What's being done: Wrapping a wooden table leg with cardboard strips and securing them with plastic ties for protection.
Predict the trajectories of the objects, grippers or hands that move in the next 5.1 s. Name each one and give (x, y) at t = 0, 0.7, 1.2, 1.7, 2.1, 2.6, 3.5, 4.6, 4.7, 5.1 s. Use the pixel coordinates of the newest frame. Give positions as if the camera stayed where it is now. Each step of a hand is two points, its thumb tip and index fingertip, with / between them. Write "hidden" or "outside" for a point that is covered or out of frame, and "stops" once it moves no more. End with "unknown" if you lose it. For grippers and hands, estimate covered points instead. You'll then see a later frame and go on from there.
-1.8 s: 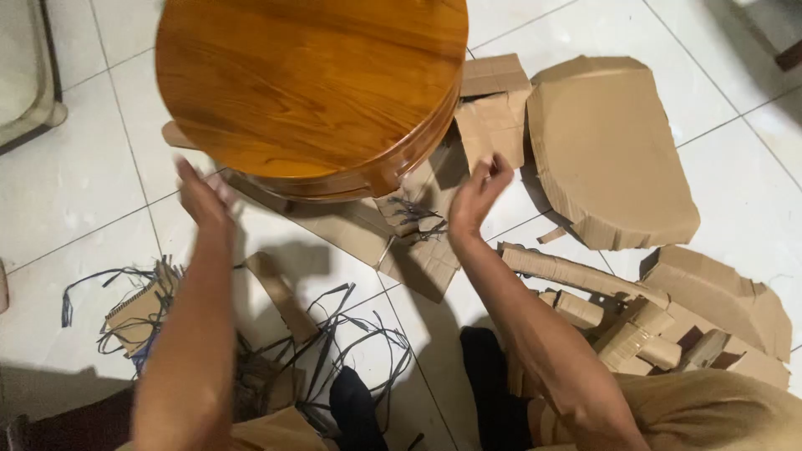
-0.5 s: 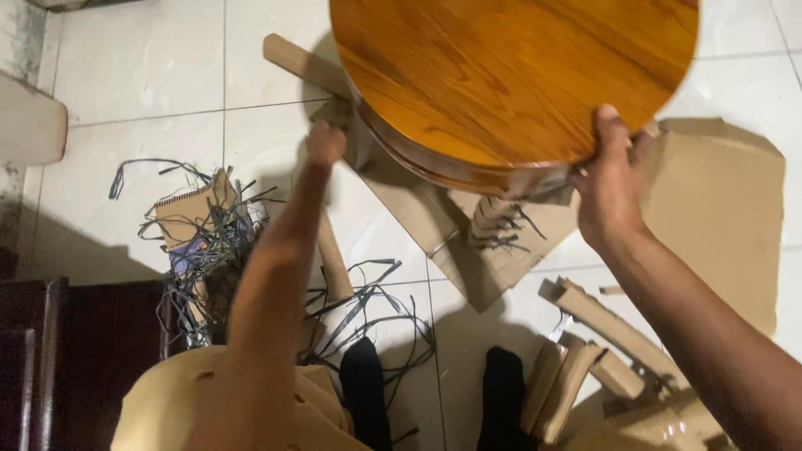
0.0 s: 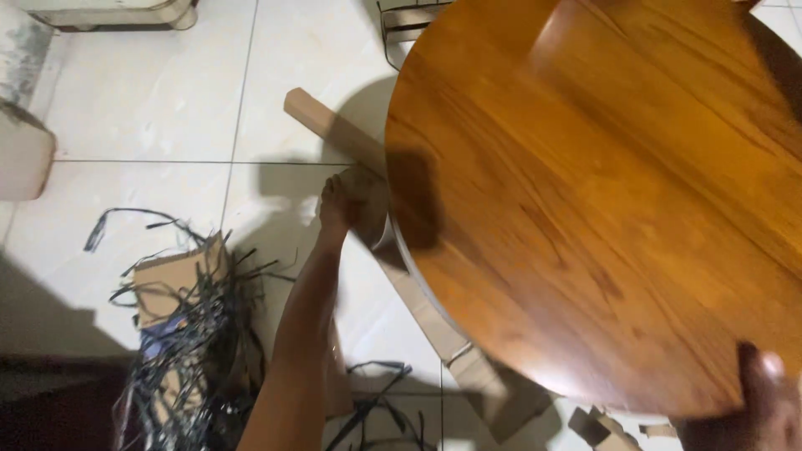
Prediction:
round wooden chair: (608, 194) (638, 200) (737, 211) (754, 258) (799, 289) (717, 260) outside outside outside (739, 245)
flat rectangular cardboard sheet: (420, 294) (429, 284) (513, 329) outside outside outside (518, 336) outside outside (453, 288)
left hand: (358, 199)/(336, 179) (347, 206)/(340, 201) (378, 291)/(373, 289) (411, 335)/(388, 322) (616, 433)/(517, 305) (510, 331)/(493, 245) (421, 301)/(424, 299) (375, 260)/(360, 239) (387, 271)/(374, 258) (384, 279)/(349, 263)
right hand: (786, 363)/(745, 338) outside/(786, 327) outside outside outside outside outside/(785, 431) outside outside (609, 429)/(692, 417)

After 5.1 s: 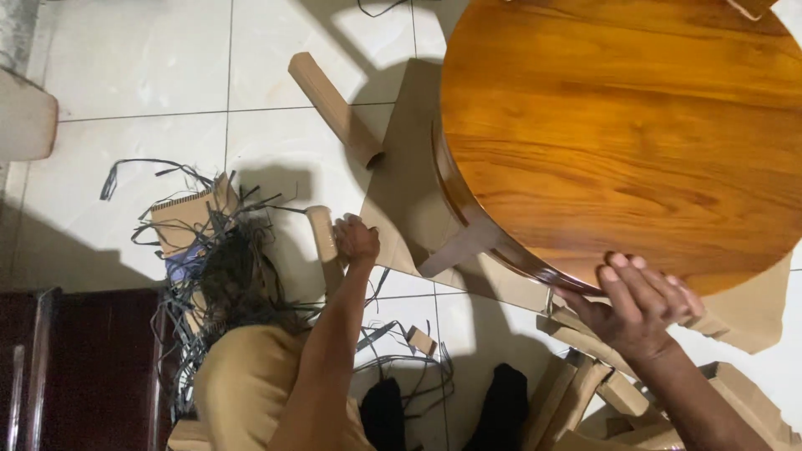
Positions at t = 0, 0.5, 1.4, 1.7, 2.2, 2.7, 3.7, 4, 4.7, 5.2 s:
round wooden chair: (627, 132) (610, 117) (684, 184) (746, 233) (622, 268) (511, 181) (569, 139) (563, 123) (754, 257) (754, 257)
flat rectangular cardboard sheet: (432, 207) (430, 212) (484, 249) (588, 321) stops
long rolled cardboard strip: (336, 109) (336, 109) (336, 109) (336, 109) (336, 109) (336, 109) (321, 113) (315, 109) (429, 320) (489, 368)
left hand: (377, 227)/(345, 216) (381, 245)/(363, 247) (418, 307)/(412, 308) (415, 288)/(403, 281) (274, 332)/(270, 314) outside (374, 193)/(366, 184) (351, 180)/(352, 164) (408, 360)/(407, 317) (499, 411)/(507, 372)
right hand: (554, 290)/(607, 264) (583, 261)/(638, 234) (620, 273)/(679, 244) (639, 298)/(700, 248) (575, 305)/(607, 268) (564, 280)/(579, 281) (661, 211)/(641, 218) (627, 203)/(627, 191) (461, 383)/(471, 308) (457, 378)/(497, 325)

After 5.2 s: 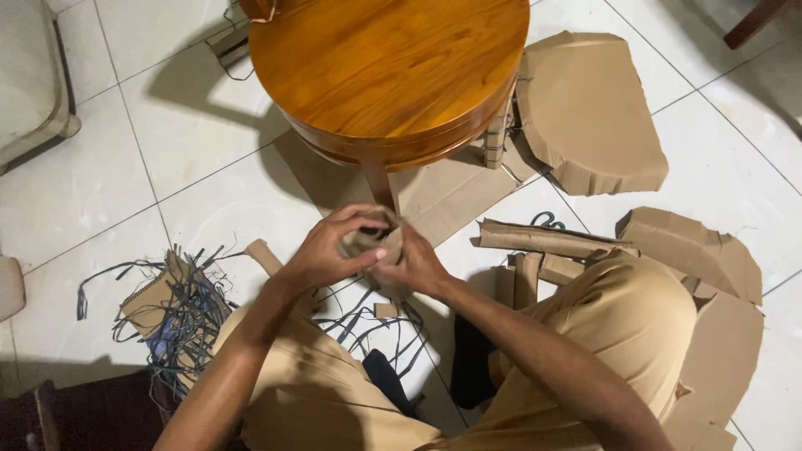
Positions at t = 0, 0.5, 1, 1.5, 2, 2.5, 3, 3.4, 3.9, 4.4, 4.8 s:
long rolled cardboard strip: (382, 244) (386, 254) (379, 239) (379, 203) (386, 200) (399, 200) (391, 202) (393, 204) (393, 204) (393, 190) (394, 187)
left hand: (382, 256)/(382, 233) (378, 246)/(381, 237) (355, 216)/(353, 216) (346, 186)/(341, 183) (357, 183)/(334, 156) (396, 191)/(370, 164) (400, 194)/(380, 179) (408, 199)/(390, 172) (407, 191)/(390, 167) (410, 192)/(395, 169) (408, 187)/(385, 163)
right hand: (370, 267)/(388, 223) (384, 256)/(381, 223) (390, 243)/(392, 213) (403, 195)/(420, 186) (410, 182)/(422, 168) (413, 179)/(427, 160) (406, 186)/(409, 171) (399, 214)/(413, 183) (402, 227)/(408, 203) (384, 204)/(400, 182) (387, 190)/(403, 169)

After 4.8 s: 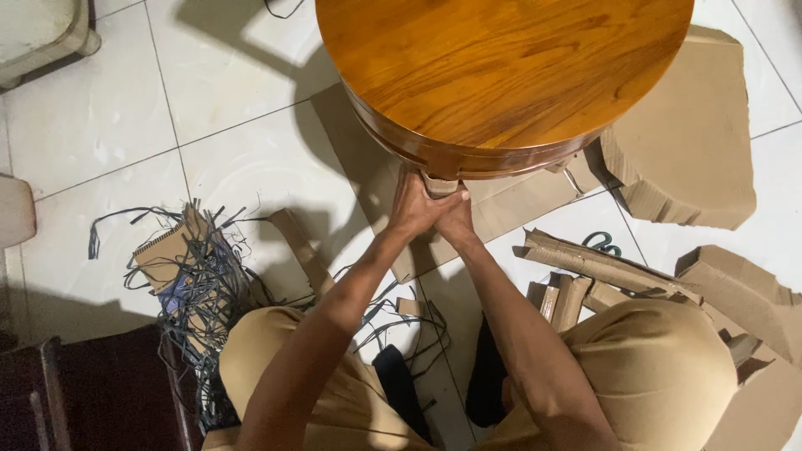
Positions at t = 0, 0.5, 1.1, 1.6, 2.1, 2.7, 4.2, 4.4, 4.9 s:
long rolled cardboard strip: (439, 190) (437, 193) (445, 204) (450, 213) (437, 195) (433, 195) (450, 191) (453, 197) (445, 192)
left hand: (458, 198)/(433, 162) (462, 194)/(436, 178) (471, 195)/(442, 156) (462, 206)/(442, 167) (463, 200)/(447, 165) (457, 199)/(436, 167) (459, 316)/(436, 272) outside/(405, 429) (245, 341)/(244, 342)
right hand: (428, 190)/(449, 167) (423, 199)/(449, 173) (443, 207)/(465, 185) (466, 203)/(478, 200) (457, 202)/(453, 188) (420, 211)/(422, 196) (448, 250)/(471, 232) (436, 266)/(454, 251) (476, 247)/(474, 225)

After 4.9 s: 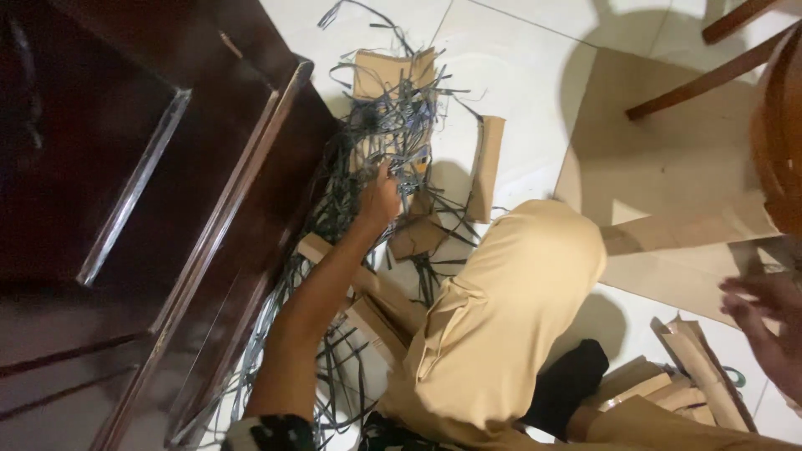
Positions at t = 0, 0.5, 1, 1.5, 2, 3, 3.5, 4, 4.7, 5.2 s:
long rolled cardboard strip: (683, 228) (683, 228) (683, 228) (683, 228) (683, 228) (715, 233) (714, 236) (708, 239) (756, 261) (756, 261)
thin dark plastic tie: hidden (416, 113) (751, 211) (792, 332) (744, 328) (745, 260) (720, 264) (742, 248) (773, 262) (767, 284)
left hand: (389, 193)/(388, 193) (407, 123)/(414, 115) (735, 229)/(737, 214) (772, 358)/(776, 351) (728, 282)/(736, 254) (747, 256)/(740, 232) (747, 228)/(725, 202) (716, 197)/(710, 204) (759, 259)/(757, 256) (741, 285)/(741, 282)
right hand: (728, 302)/(734, 282) (710, 319)/(712, 300) (788, 327)/(764, 297) outside (789, 321)/(771, 311) (720, 246)/(748, 239) (710, 242)/(727, 227) (723, 242)/(743, 241) (773, 295)/(776, 271) (785, 291)/(789, 278)

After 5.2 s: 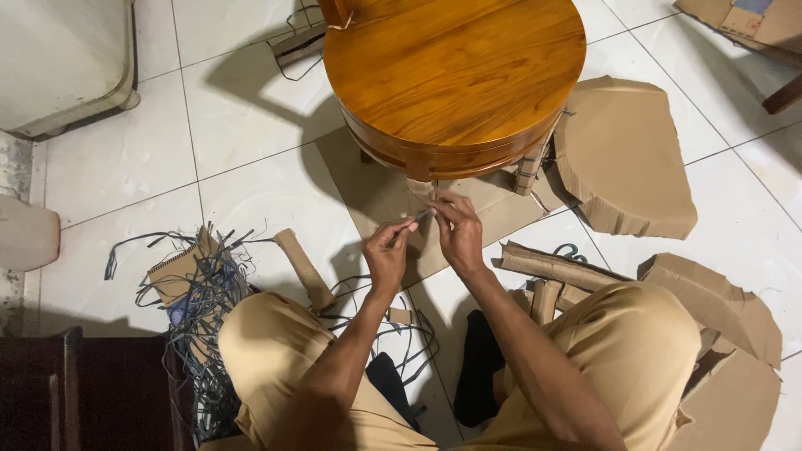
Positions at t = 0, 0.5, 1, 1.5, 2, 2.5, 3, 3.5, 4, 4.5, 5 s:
thin dark plastic tie: (422, 213) (423, 205) (425, 201) (422, 199) (421, 202) (429, 190) (421, 188) stops
left hand: (414, 224)/(412, 222) (420, 230)/(424, 229) (415, 205)/(421, 194) (415, 198)/(410, 206) (417, 200)/(418, 206) (381, 189)/(387, 188) (391, 183)/(397, 186) (386, 188)/(392, 189) (409, 204)/(414, 205) (409, 189)/(412, 189) (414, 195)/(415, 191)
right hand: (433, 209)/(426, 202) (425, 206)/(422, 201) (424, 215)/(417, 211) (425, 210)/(418, 213) (424, 208)/(419, 207) (462, 184)/(449, 188) (445, 188)/(440, 183) (433, 188)/(429, 186) (424, 190)/(421, 188) stops

